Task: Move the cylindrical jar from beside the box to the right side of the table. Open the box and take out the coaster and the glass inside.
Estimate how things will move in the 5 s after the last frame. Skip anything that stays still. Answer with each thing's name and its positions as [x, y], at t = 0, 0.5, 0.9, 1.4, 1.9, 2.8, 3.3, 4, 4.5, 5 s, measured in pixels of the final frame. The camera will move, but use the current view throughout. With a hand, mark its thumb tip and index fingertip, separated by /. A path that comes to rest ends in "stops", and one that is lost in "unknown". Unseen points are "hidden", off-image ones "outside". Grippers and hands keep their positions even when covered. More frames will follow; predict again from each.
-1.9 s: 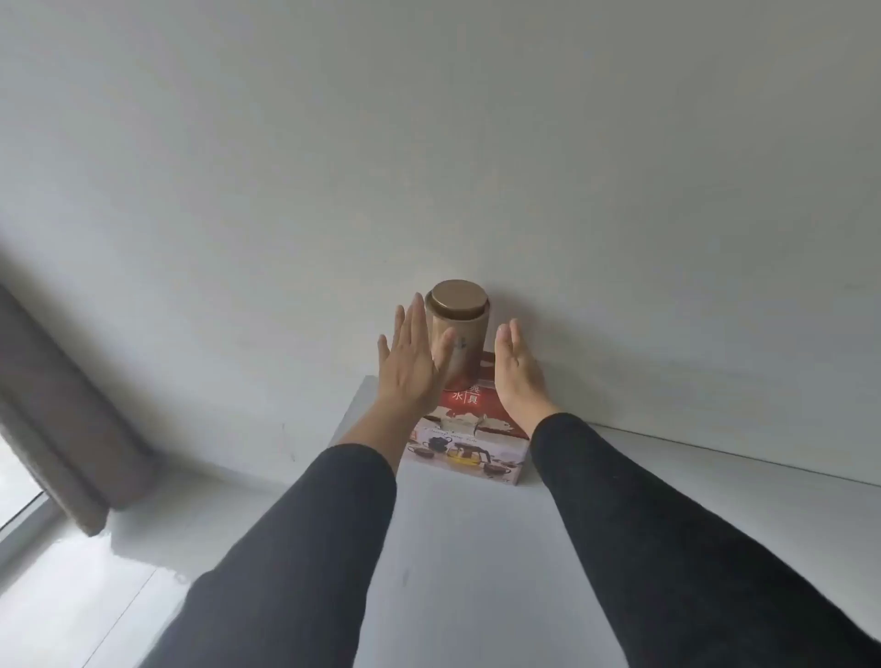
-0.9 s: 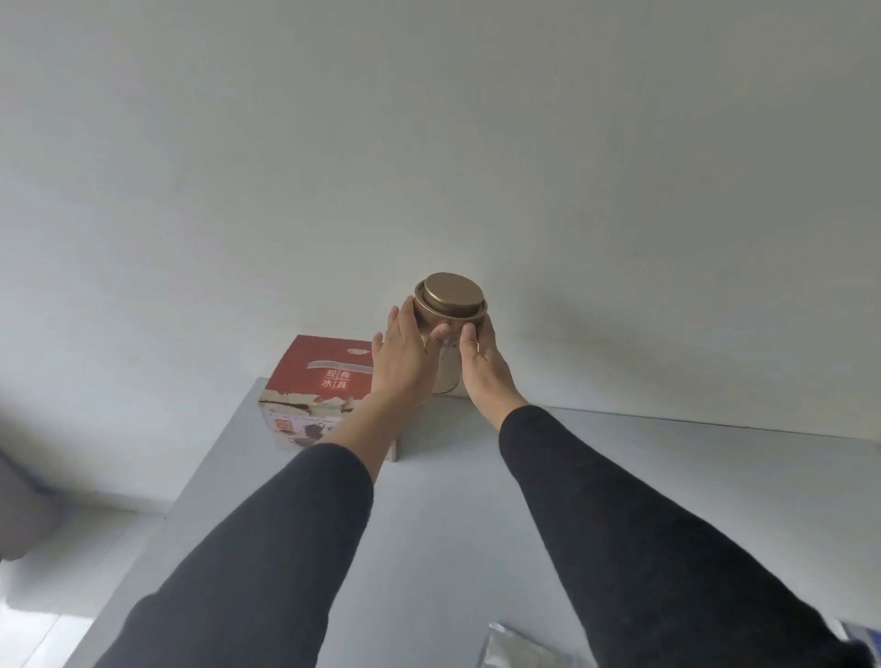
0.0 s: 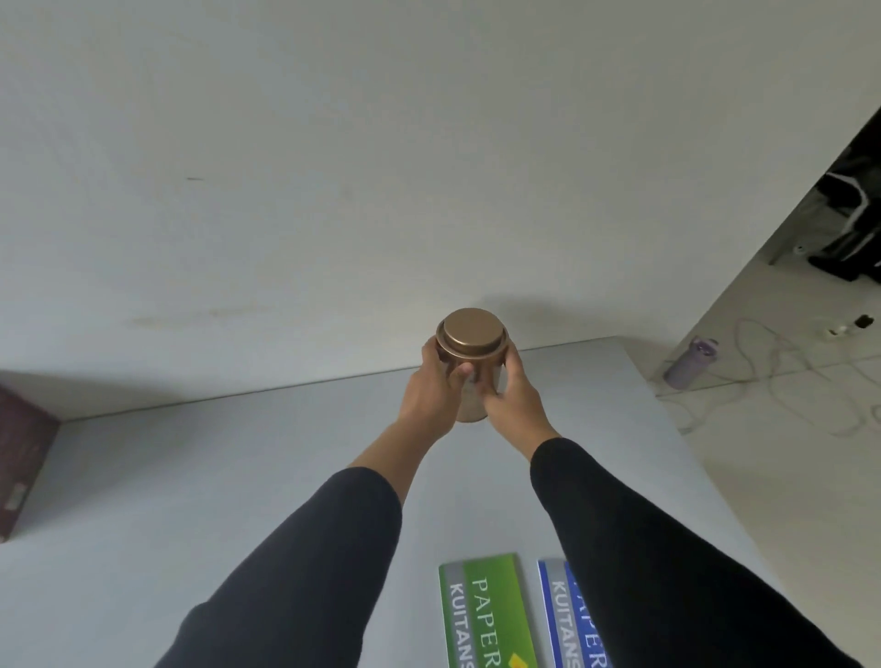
bronze cylindrical jar: [471, 362] [491, 354] stops
red cardboard box: [22, 455] [22, 455] [22, 455] [22, 455] [22, 455] outside outside outside outside outside
left hand: [462, 360]/[443, 339] [490, 363]/[465, 329] [462, 371]/[427, 350] [319, 382]/[274, 343] outside outside outside outside outside outside
right hand: [471, 368]/[493, 328] [506, 368]/[523, 335] [527, 385]/[545, 347] [443, 391]/[449, 359] outside outside outside outside outside outside

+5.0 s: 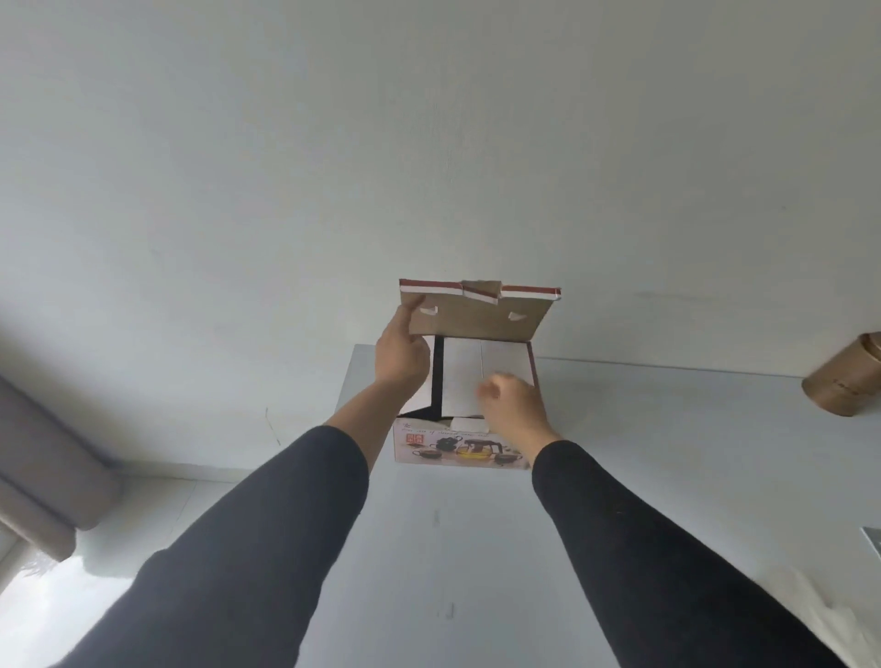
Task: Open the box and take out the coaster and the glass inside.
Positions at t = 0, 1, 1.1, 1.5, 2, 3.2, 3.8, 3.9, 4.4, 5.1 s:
darker wooden coaster stack: hidden [510, 378] [510, 378] [510, 378] [502, 374] [501, 377] [554, 345] [583, 352] [760, 397] [752, 394]
lighter wooden coaster stack: hidden [445, 423] [445, 423] hidden hidden hidden [476, 394] [492, 380] [652, 372] [677, 395]
left hand: [403, 341]/[421, 297] [385, 366]/[405, 339] [390, 377]/[404, 351] [439, 382]/[446, 365] [455, 415]/[474, 403] [466, 419]/[489, 414] [464, 383]/[483, 355] [478, 366]/[492, 343] [627, 355]/[625, 336] [662, 384]/[653, 366]
right hand: [486, 384]/[480, 399] [533, 333]/[542, 333] [563, 330]/[567, 330] [569, 383]/[578, 370] [486, 398]/[505, 352] [478, 408]/[496, 353] [522, 369]/[557, 305] [549, 378]/[586, 310] [717, 424]/[747, 361] [726, 413]/[737, 377]

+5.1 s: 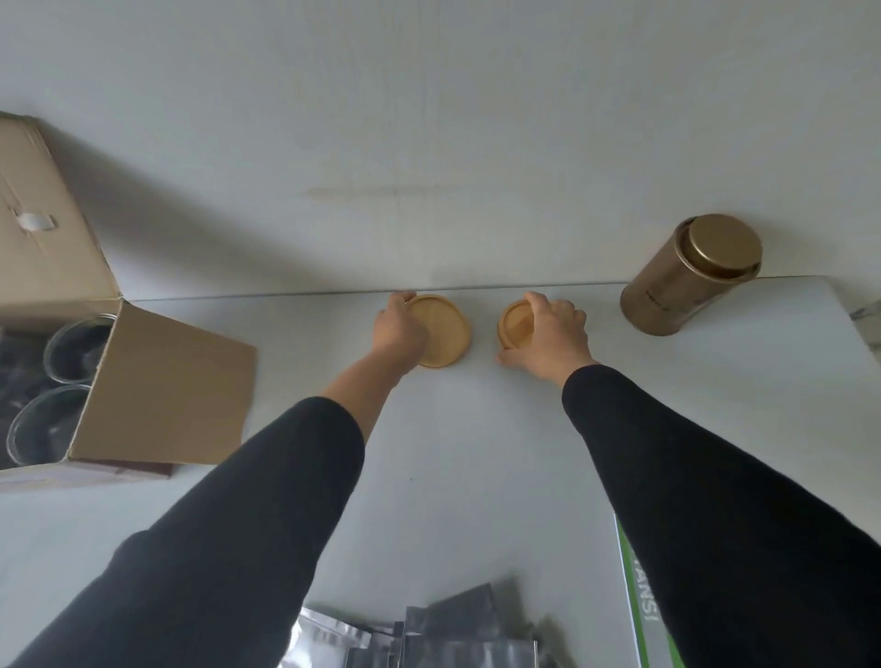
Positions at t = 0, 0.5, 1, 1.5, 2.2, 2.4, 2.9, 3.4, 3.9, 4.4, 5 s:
glass cup with black handle: [50, 426] [50, 426] [50, 426] [50, 426] [50, 426] [48, 424] [5, 403] [220, 400] [556, 429] [553, 414] [554, 419]
left hand: [405, 322]/[411, 291] [476, 356]/[422, 292] [473, 359]/[427, 289] [410, 327]/[368, 247] outside outside outside [87, 384]/[113, 327] [419, 477]/[388, 417] [423, 472]/[400, 395] [401, 435]/[383, 378]
right hand: [497, 353]/[528, 296] [497, 366]/[521, 293] [501, 352]/[528, 286] [471, 300]/[508, 240] outside/[66, 372] outside/[86, 372] outside/[45, 363] [153, 424]/[245, 348] [509, 451]/[577, 400] [519, 440]/[566, 384] [472, 372]/[521, 292]

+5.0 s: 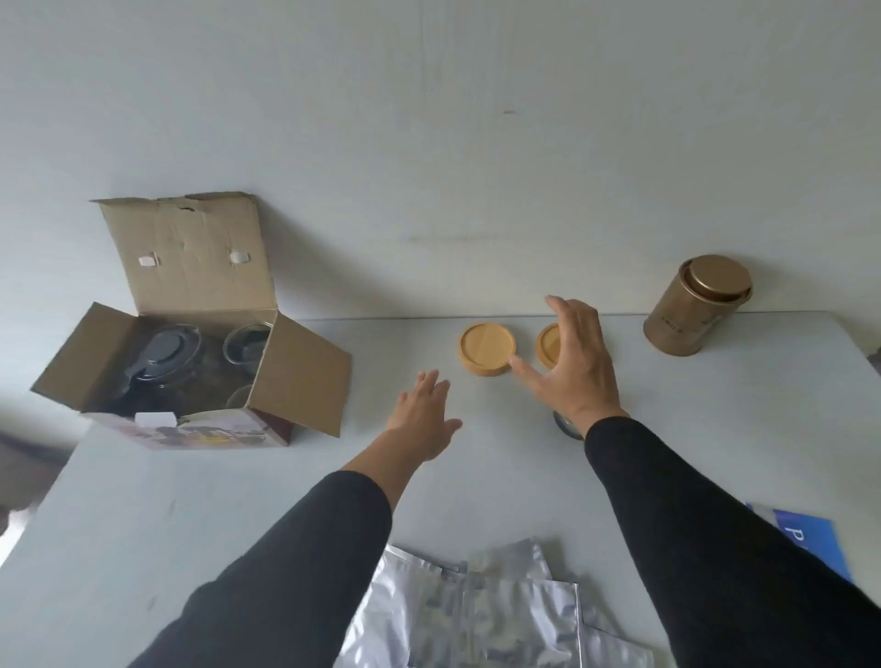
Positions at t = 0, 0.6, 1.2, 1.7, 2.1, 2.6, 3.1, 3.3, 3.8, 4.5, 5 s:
glass cup with black handle: [248, 346] [248, 346] [243, 345] [270, 328] [472, 400] [507, 406] [497, 398] stops
glass cup with black handle: [240, 397] [240, 397] [240, 397] [240, 397] [240, 397] [240, 397] [240, 397] [240, 397] hidden hidden [236, 373]
left hand: [456, 414]/[441, 373] [190, 358]/[177, 324] [182, 363]/[167, 321] [204, 334]/[201, 324] [405, 421]/[397, 383] [435, 462]/[421, 397] [432, 463]/[421, 399] [430, 442]/[423, 400] [232, 325]/[249, 305] [187, 362]/[184, 320] [177, 355]/[184, 321]
right hand: [511, 356]/[548, 300] [225, 363]/[250, 329] [223, 363]/[259, 316] [241, 354]/[284, 298] [438, 417]/[487, 377] [478, 423]/[525, 383] [468, 416]/[515, 375] [474, 396]/[518, 354] [283, 342]/[300, 335] [234, 395]/[246, 357] [180, 396]/[219, 359]

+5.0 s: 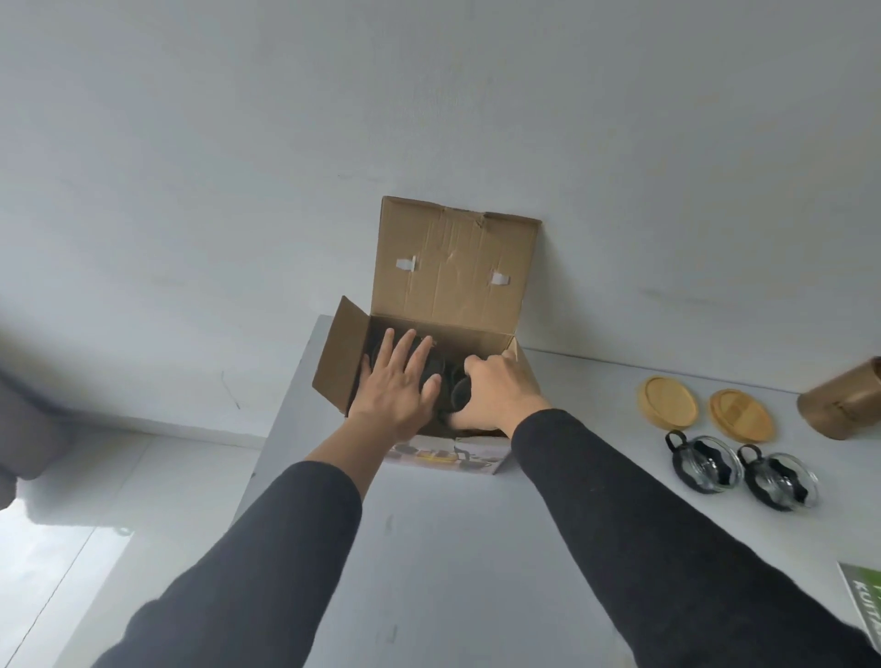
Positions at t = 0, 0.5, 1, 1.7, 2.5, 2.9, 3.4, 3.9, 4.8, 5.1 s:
glass cup with black handle: [468, 395] [593, 406] [796, 518] [776, 531] [796, 535] stops
glass cup with black handle: [490, 387] [490, 387] [490, 387] [490, 387] [490, 387] [490, 387] [471, 385] [466, 384] [574, 363] [705, 451]
left hand: [436, 371]/[428, 334] [505, 359]/[490, 340] [672, 516]/[648, 465] [674, 541]/[646, 477] [651, 417]/[624, 374] [455, 369]/[433, 328] [414, 369]/[400, 331] [412, 369]/[400, 331] [487, 354]/[465, 320] [639, 438]/[617, 392]
right hand: [442, 415]/[467, 381] [583, 410]/[601, 386] [772, 529]/[832, 491] [767, 552]/[812, 498] [776, 448]/[778, 400] [555, 375]/[571, 331] [458, 403]/[475, 361] [469, 386]/[481, 356] [553, 391]/[586, 339] [683, 480]/[711, 424]

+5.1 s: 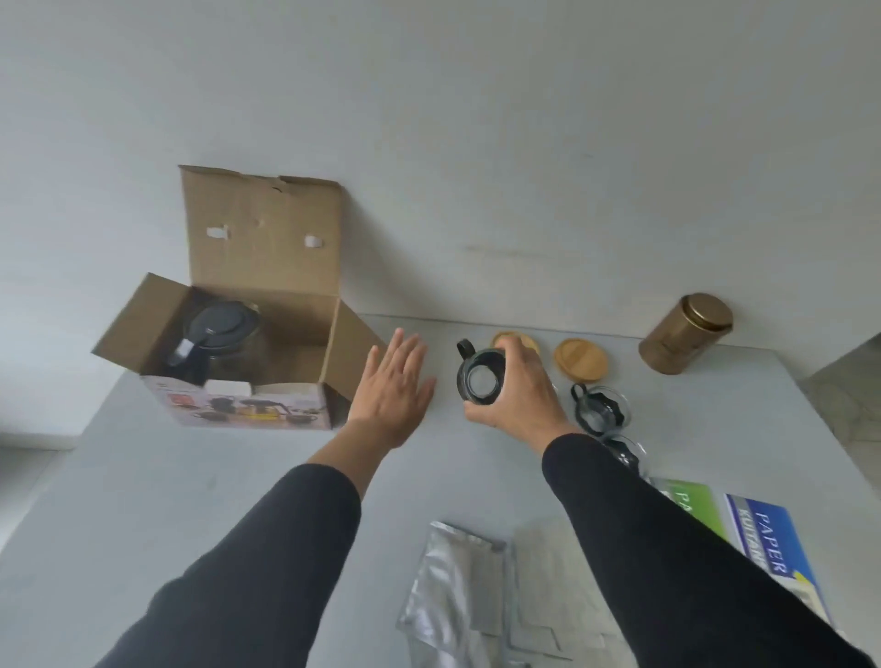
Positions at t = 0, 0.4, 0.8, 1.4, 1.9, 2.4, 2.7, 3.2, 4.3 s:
glass cup with black handle: [485, 377] [554, 450] [541, 456] stops
glass teapot with black lid: [222, 335] [222, 335] [222, 335] [222, 335] [222, 335] [215, 326] [213, 326] [235, 293] [463, 330]
left hand: [432, 372]/[420, 336] [467, 470]/[449, 420] [464, 472]/[451, 420] [430, 398]/[429, 368] [180, 333]/[179, 305] [165, 329]/[171, 311] [165, 328]/[167, 316] [160, 330]/[159, 327] [326, 365]/[321, 370]
right hand: [466, 405]/[493, 353] [545, 476]/[558, 421] [536, 479]/[547, 421] [487, 401]/[503, 369] [239, 351]/[256, 338] [179, 338]/[205, 360] [161, 349]/[200, 364] [195, 306]/[221, 313] [463, 369]/[459, 369]

